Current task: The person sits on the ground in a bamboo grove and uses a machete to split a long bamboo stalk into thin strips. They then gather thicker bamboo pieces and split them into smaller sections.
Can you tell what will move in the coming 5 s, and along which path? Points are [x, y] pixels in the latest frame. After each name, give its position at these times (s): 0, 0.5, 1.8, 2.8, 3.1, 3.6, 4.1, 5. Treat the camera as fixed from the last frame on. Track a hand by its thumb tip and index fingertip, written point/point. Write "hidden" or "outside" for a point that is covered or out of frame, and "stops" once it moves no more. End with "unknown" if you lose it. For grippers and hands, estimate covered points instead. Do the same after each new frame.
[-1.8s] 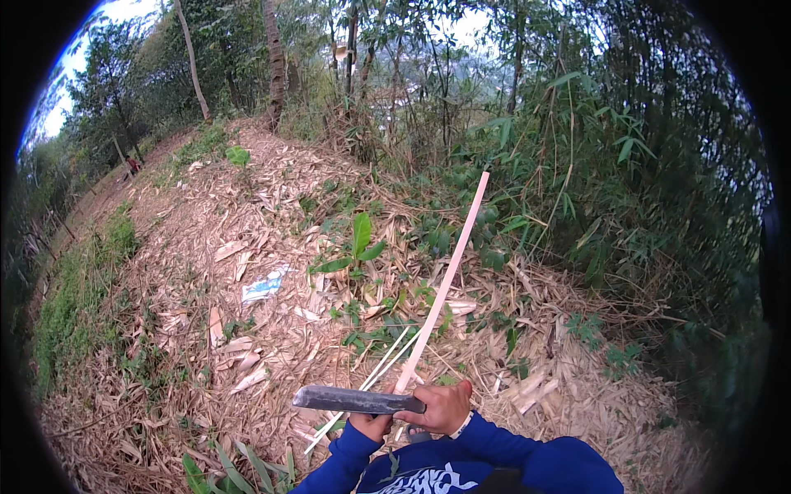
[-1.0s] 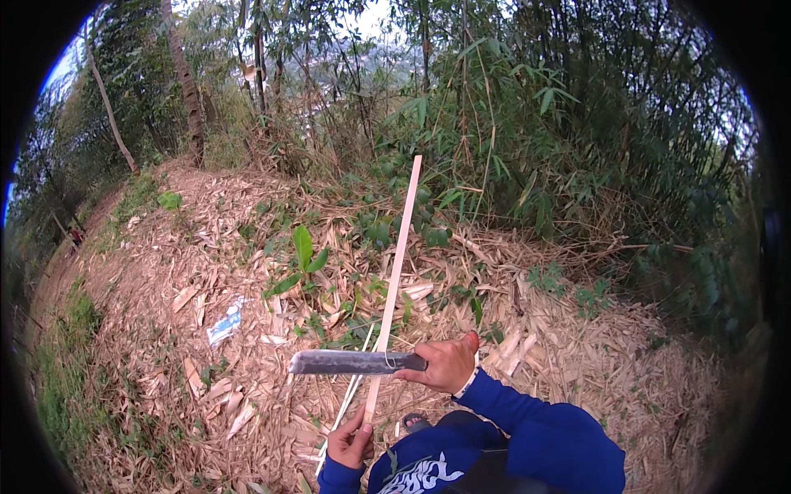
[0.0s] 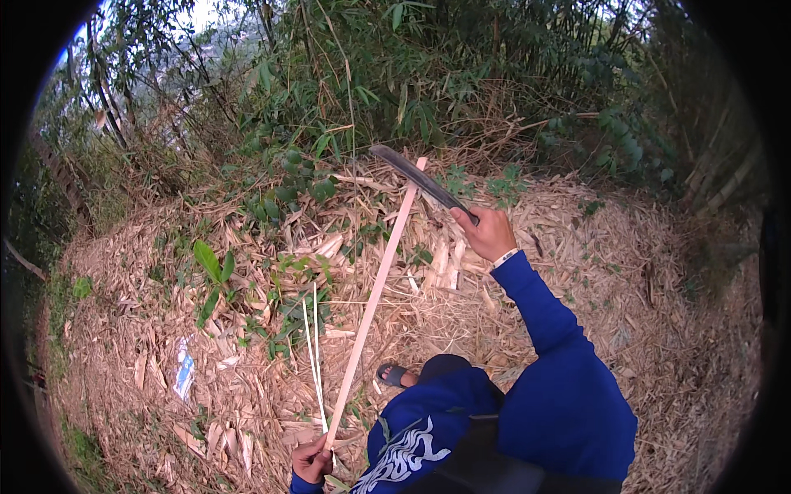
machete with a dark blade: [433, 189] [439, 267] [481, 254] [468, 300] [524, 276] [602, 241] [452, 323] [476, 222]
long thin bamboo strip: [373, 303] [432, 298] [364, 259] [512, 253] [498, 270] [467, 280] [510, 237] [475, 222]
left hand: [327, 452]/[325, 434] [344, 419]/[350, 403] [330, 367]/[333, 356] [436, 349]/[442, 346] [409, 376]/[416, 370] [378, 378]/[384, 368] [440, 329]/[444, 337] [411, 357]/[420, 357]
right hand: [456, 208]/[472, 221] [460, 289]/[480, 296] [494, 281]/[497, 295] [477, 325]/[494, 332] [531, 296]/[538, 310] [598, 273]/[586, 296] [466, 345]/[481, 346] [491, 258]/[509, 269]

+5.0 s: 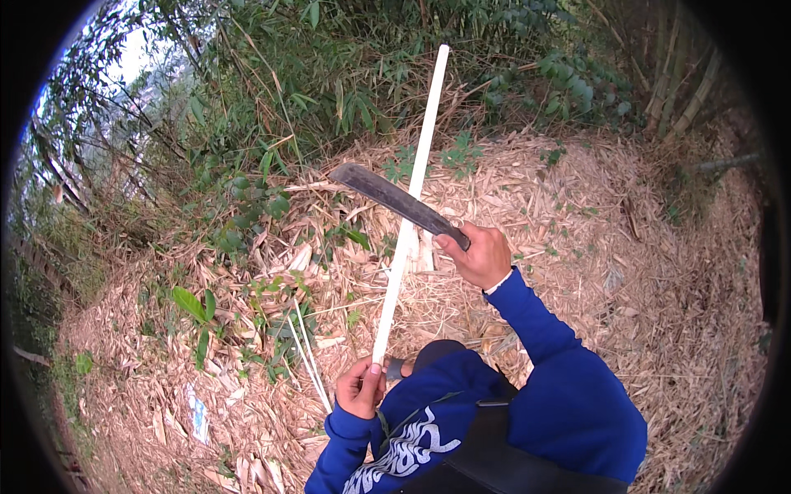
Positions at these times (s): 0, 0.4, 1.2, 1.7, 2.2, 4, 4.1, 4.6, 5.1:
machete with a dark blade: [412, 210] [340, 337] [365, 156] [418, 294] [507, 335] [611, 318] [611, 310] [629, 304] [679, 284]
long thin bamboo strip: [410, 210] [376, 197] [336, 250] [313, 328] [311, 363] hidden hidden hidden hidden
left hand: [376, 364]/[387, 361] [355, 341]/[372, 352] [330, 408]/[347, 406] [332, 409]/[330, 413] [336, 429]/[330, 426] [571, 210]/[570, 210] [583, 200]/[583, 201] [638, 216]/[637, 217] [657, 221]/[655, 222]
right hand: [434, 244]/[461, 249] [373, 342]/[397, 313] [391, 182]/[413, 197] [425, 309]/[439, 315] [505, 353]/[521, 350] [604, 315]/[601, 326] [603, 304]/[600, 317] [628, 291]/[625, 301] [676, 281]/[675, 287]

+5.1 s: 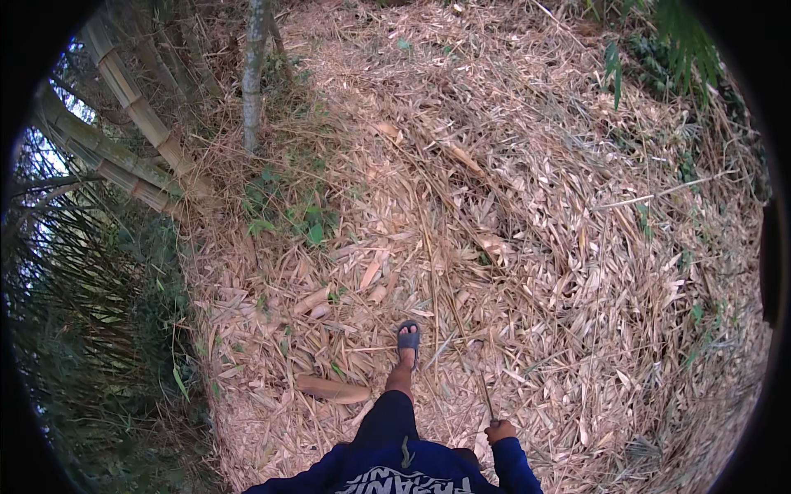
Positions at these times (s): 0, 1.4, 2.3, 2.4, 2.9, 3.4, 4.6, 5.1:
machete with a dark blade: [488, 405] [422, 145] [404, 96] [403, 92] [397, 77] [379, 66] [358, 37] [340, 35]
left hand: [362, 442]/[362, 437] [355, 181]/[357, 186] [335, 120]/[337, 123] [335, 117]/[336, 119] [332, 51]/[331, 52] [333, 30]/[331, 29] [319, 49]/[319, 50] [314, 45]/[315, 46]
right hand: [487, 429]/[494, 430] [424, 147]/[429, 152] [403, 108]/[414, 112] [400, 101]/[410, 105] [396, 77]/[401, 80] [377, 66]/[381, 68] [356, 39]/[357, 40] [341, 34]/[341, 35]

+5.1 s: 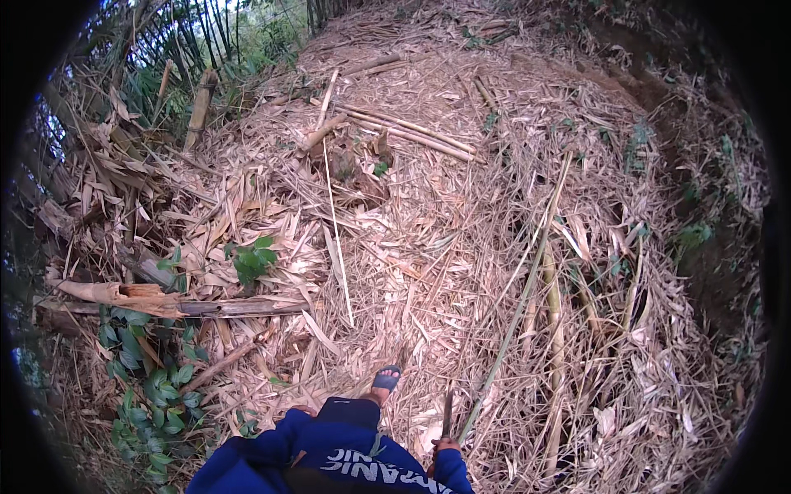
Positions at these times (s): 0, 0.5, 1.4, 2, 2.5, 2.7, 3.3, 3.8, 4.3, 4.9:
machete with a dark blade: [446, 422] [493, 364] [512, 230] [541, 198] [500, 142] [474, 143] [480, 155] [470, 147] [452, 141] [463, 149]
thick yellowish bamboo piece: [323, 132] [323, 132] [323, 132] [323, 132] [323, 132] [323, 132] [323, 132] [316, 150] [316, 152] [378, 119]
left hand: [312, 411]/[313, 413] [344, 360]/[344, 358] [403, 216]/[403, 219] [392, 144]/[391, 145] [415, 153]/[415, 156] [427, 153]/[426, 155] [406, 128]/[406, 126] [306, 161]/[297, 161] [307, 163]/[292, 164] [397, 115]/[397, 125]
right hand: [441, 436]/[436, 440] [485, 372]/[493, 378] [512, 238]/[514, 239] [534, 202]/[538, 206] [497, 144]/[500, 145] [471, 143]/[474, 145] [479, 156]/[480, 157] [472, 149]/[475, 150] [456, 142]/[459, 142] [462, 150]/[465, 152]

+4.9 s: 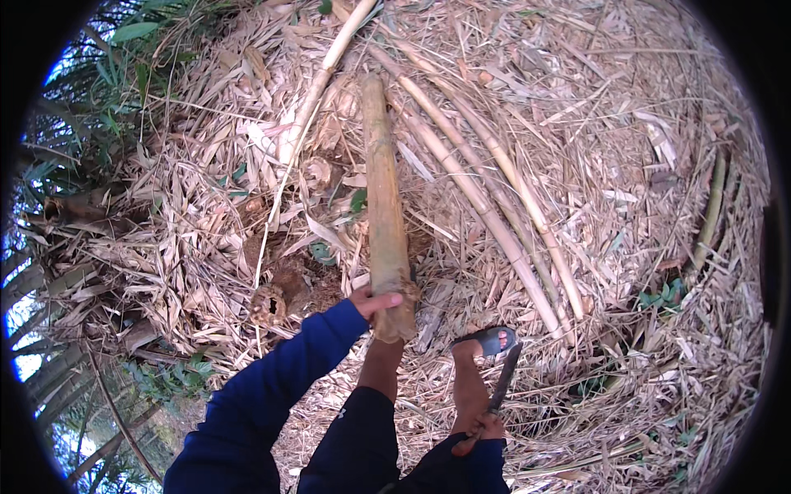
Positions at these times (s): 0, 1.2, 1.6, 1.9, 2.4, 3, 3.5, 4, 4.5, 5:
machete with a dark blade: [499, 393] [542, 411] [524, 416] [508, 434] [516, 411] [527, 382] [500, 344] [333, 388] [273, 421] [252, 440]
thick yellowish bamboo piece: [384, 207] [474, 245] [489, 265] [427, 254] [408, 295] [365, 444] outside outside outside [281, 485]
slimmer pale bamboo pole: [487, 214] [487, 214] [510, 273] [428, 288] [337, 306] [302, 453] outside outside outside outside
left hand: [394, 300]/[396, 295] [549, 297]/[540, 291] [564, 319]/[570, 317] [512, 373]/[525, 360] [315, 427]/[310, 410] outside outside outside outside outside
right hand: [477, 416]/[483, 415] [516, 432]/[521, 425] [501, 428]/[503, 428] [486, 441]/[484, 444] [491, 423]/[491, 428] [517, 392]/[511, 401] [508, 371]/[515, 369] [345, 397]/[350, 389] [278, 426]/[280, 420] [256, 444]/[258, 441]

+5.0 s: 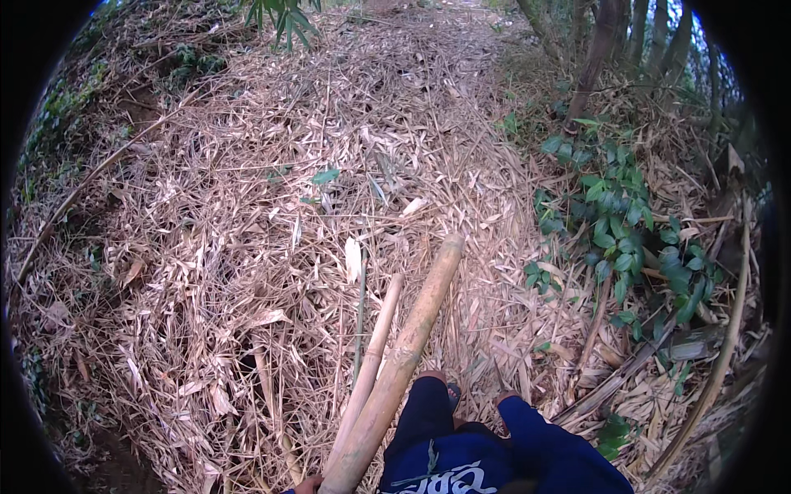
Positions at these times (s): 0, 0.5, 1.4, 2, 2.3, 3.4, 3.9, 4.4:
machete with a dark blade: [499, 379] [426, 224] [440, 68] [447, 43] [445, 35] [466, 18] [471, 8] [482, 4]
thick yellowish bamboo piece: [397, 368] [447, 211] [459, 66] [460, 39] [457, 29] [472, 11] [475, 3] outside
slimmer pale bamboo pole: [365, 380] [407, 211] [422, 56] [436, 29] [436, 20] [456, 9] outside outside
left hand: outside/[340, 483] [347, 304]/[360, 283] [422, 72]/[412, 73] [416, 32]/[411, 32] [414, 19]/[410, 20] [441, 4]/[438, 4] outside outside
right hand: [495, 397]/[497, 402] [444, 254]/[446, 251] [455, 77]/[451, 76] [451, 46]/[448, 46] [449, 38]/[447, 38] [471, 18]/[471, 19] [473, 8]/[473, 9] [483, 4]/[483, 5]

